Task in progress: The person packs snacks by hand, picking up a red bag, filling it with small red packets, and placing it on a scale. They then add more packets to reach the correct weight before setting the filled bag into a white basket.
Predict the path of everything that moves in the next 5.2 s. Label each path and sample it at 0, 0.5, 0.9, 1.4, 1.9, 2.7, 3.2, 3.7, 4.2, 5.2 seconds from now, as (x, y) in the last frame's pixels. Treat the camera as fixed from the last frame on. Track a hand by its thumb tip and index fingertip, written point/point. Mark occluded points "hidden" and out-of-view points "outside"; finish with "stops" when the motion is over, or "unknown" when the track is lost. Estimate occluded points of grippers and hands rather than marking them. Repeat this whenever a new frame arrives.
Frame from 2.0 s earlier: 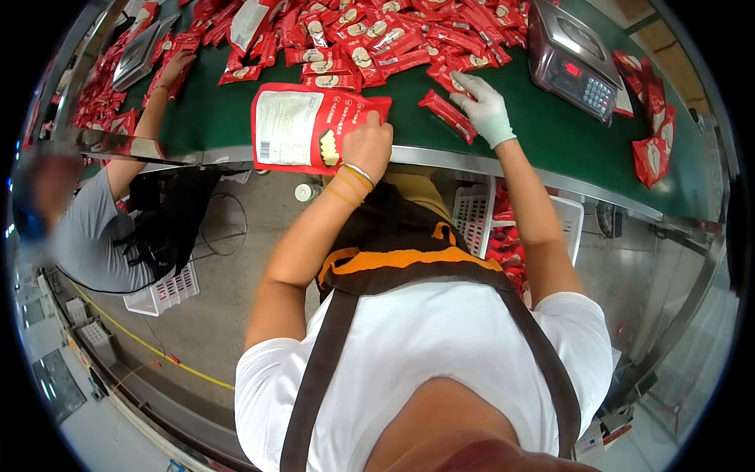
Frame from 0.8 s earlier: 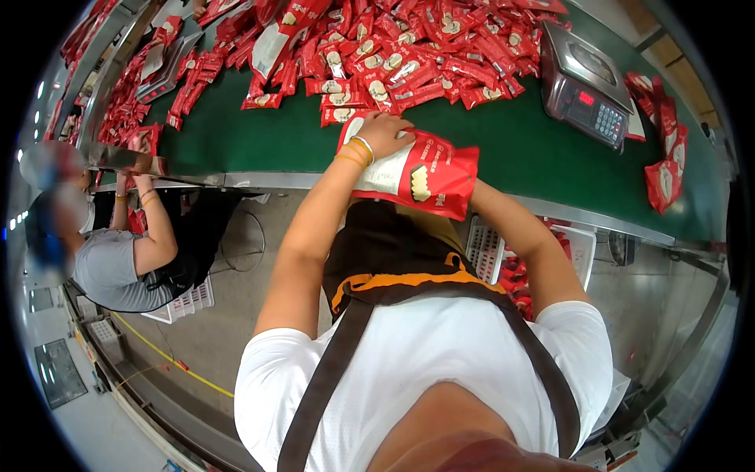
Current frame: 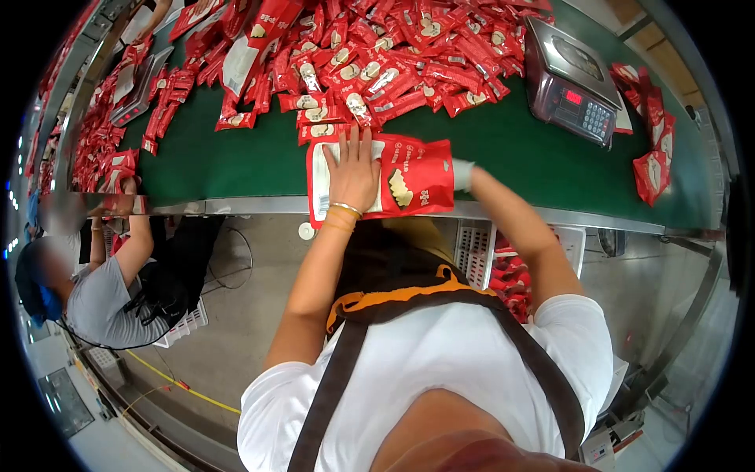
small red snack packet: hidden (439, 30) (473, 50) hidden hidden hidden hidden hidden hidden hidden
small red snack packet: hidden hidden hidden hidden (480, 56) (440, 69) (448, 73) (451, 178) hidden hidden
left hand: (376, 159)/(366, 127) (375, 160)/(368, 130) (375, 161)/(367, 132) (379, 158)/(366, 129) (384, 162)/(373, 132) (383, 161)/(371, 134) (379, 160)/(367, 132) (375, 159)/(367, 130) (383, 165)/(375, 134) (388, 170)/(380, 138)
right hand: (419, 180)/(409, 170) (450, 38)/(448, 17) (478, 65)/(483, 42) (434, 181)/(420, 163) (489, 77)/(488, 62) (449, 76)/(443, 55) (457, 83)/(446, 53) (451, 180)/(441, 156) (440, 153)/(433, 148) (412, 168)/(405, 156)

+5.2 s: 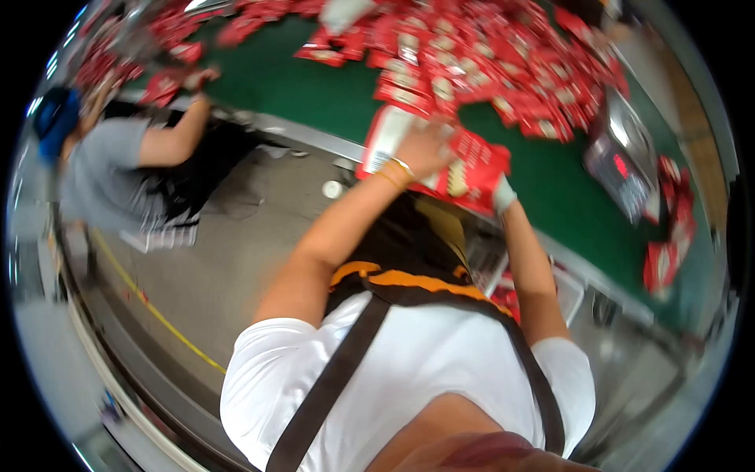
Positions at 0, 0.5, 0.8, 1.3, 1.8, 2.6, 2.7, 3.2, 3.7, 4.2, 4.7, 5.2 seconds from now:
large red snack bag: (434, 159) (433, 159) (435, 155) (479, 157) (642, 158) (641, 166) (641, 166) (592, 254) (533, 323) (528, 286) hidden hidden
heap of small red packets: (490, 68) (490, 68) (490, 68) (490, 68) (490, 68) (490, 68) (490, 68) (490, 68) (490, 68) (490, 68) (490, 68) (477, 51)
left hand: (454, 156)/(458, 126) (459, 155)/(458, 122) (477, 143)/(469, 136) (536, 141)/(537, 133) (483, 178)/(483, 152) (481, 177)/(479, 159) (481, 177)/(480, 159) (478, 177)/(480, 161) (479, 178)/(481, 160) (476, 176)/(479, 158) (449, 155)/(449, 132) (437, 127)/(413, 83)
right hand: (472, 165)/(468, 152) (448, 161)/(442, 149) (459, 157)/(453, 145) (520, 166)/(525, 151) (659, 185)/(643, 171) (598, 224)/(590, 223) (600, 220)/(591, 221) (670, 200)/(671, 199) (541, 323)/(539, 324) (526, 288)/(513, 294) (580, 235)/(584, 231) (518, 20)/(539, 11)

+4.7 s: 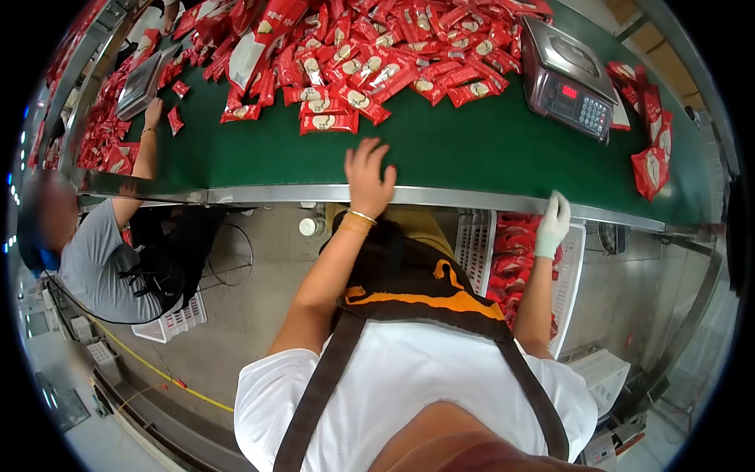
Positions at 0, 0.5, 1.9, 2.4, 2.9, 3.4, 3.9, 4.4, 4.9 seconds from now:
large red snack bag: (651, 169) (651, 169) (651, 169) (651, 169) (651, 169) (650, 176) (613, 188) (522, 154) (525, 154)
small red snack packet: hidden hidden hidden hidden hidden hidden (661, 203) (661, 203) (627, 101)
heap of small red packets: (395, 53) (379, 47) (401, 59) stops
left hand: (385, 167)/(376, 144) (366, 143)/(327, 110) (415, 188)/(404, 154) (448, 194)/(447, 164) (514, 215)/(525, 185) (520, 224)/(531, 191) (527, 212)/(532, 176) (480, 172)/(465, 141) (489, 172)/(474, 143)
right hand: (549, 188)/(553, 182) (405, 3)/outside (485, 166)/(490, 150) (508, 176)/(507, 168) (610, 177)/(625, 187) (647, 186)/(645, 206) (590, 210)/(591, 211) (597, 178)/(600, 172) (606, 110)/(612, 102)

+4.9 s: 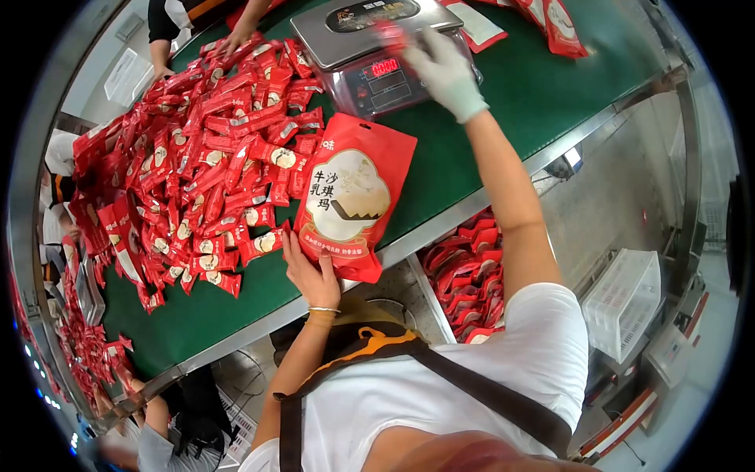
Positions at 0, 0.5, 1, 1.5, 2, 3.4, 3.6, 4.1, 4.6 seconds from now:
large red snack bag: (352, 195) (351, 190) (339, 205) (306, 254) (260, 273) (93, 262) (175, 296) (250, 330) (240, 318)
large red snack bag: (474, 24) (464, 12) (508, 52) (351, 182) (297, 197) (197, 60) (211, 30) (482, 112) (437, 130)
left hand: (324, 248)/(291, 230) (323, 250)/(289, 231) (323, 254)/(288, 237) (268, 261)/(258, 253) (234, 285)/(241, 276) (82, 288)/(86, 269) (142, 315)/(148, 299) (204, 334)/(207, 323) (194, 322)/(189, 315)
right hand: (420, 48)/(427, 27) (467, 32)/(468, 22) (519, 95)/(532, 92) (402, 236)/(420, 218) (358, 195)/(346, 190) outside outside (507, 164)/(508, 157) (434, 175)/(443, 183)

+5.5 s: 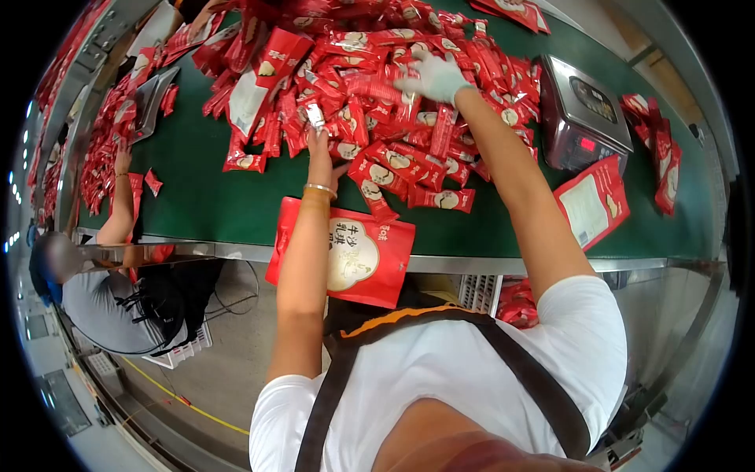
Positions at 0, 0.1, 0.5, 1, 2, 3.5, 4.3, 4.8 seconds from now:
large red snack bag: (343, 251) (343, 251) (343, 251) (343, 251) (343, 251) (346, 229) (332, 221) (361, 219)
heap of small red packets: (407, 112) (413, 114) (426, 120) (448, 91) (434, 135) (431, 123) stops
handful of small red packets: hidden hidden hidden hidden (447, 183) (449, 210) (409, 248) hidden
left hand: (325, 128)/(319, 125) (337, 118)/(329, 113) (363, 106)/(346, 102) (429, 63)/(413, 40) (408, 183)/(411, 140) (415, 248)/(409, 211) (380, 225)/(374, 226) (440, 226)/(428, 231)
right hand: (400, 80)/(407, 64) (421, 90)/(430, 71) (534, 115)/(519, 117) (487, 65)/(476, 58) (452, 195)/(454, 173) (463, 224)/(462, 190) (424, 263)/(419, 235) (409, 234)/(406, 224)

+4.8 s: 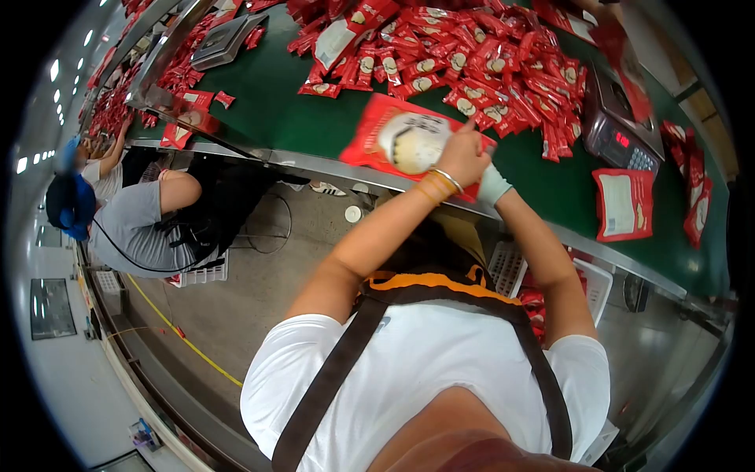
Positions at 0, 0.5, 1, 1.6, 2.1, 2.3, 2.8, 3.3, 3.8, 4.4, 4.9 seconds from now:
large red snack bag: (415, 144) (449, 160) (421, 156) stops
handful of small red packets: hidden hidden (470, 104) (470, 104) (456, 97) (456, 99) (498, 170) hidden hidden hidden hidden
handful of small red packets: hidden hidden hidden hidden hidden hidden (472, 100) (472, 100) (475, 85) (507, 158) hidden
left hand: (484, 152)/(474, 154) (454, 128)/(456, 119) (407, 126)/(411, 106) (419, 135)/(412, 109) (418, 134)/(413, 111) (418, 132)/(412, 112) (415, 129)/(409, 111) (425, 133)/(418, 106) (426, 136)/(421, 115) (423, 131)/(419, 110) (427, 134)/(425, 109)
right hand: (455, 170)/(453, 162) (444, 165)/(443, 158) (435, 164)/(434, 159) (496, 93)/(498, 78) (461, 113)/(449, 92) (465, 118)/(454, 91) (506, 184)/(505, 157) (453, 159)/(448, 155) (480, 99)/(476, 84) (511, 172)/(515, 147) (450, 152)/(445, 142)

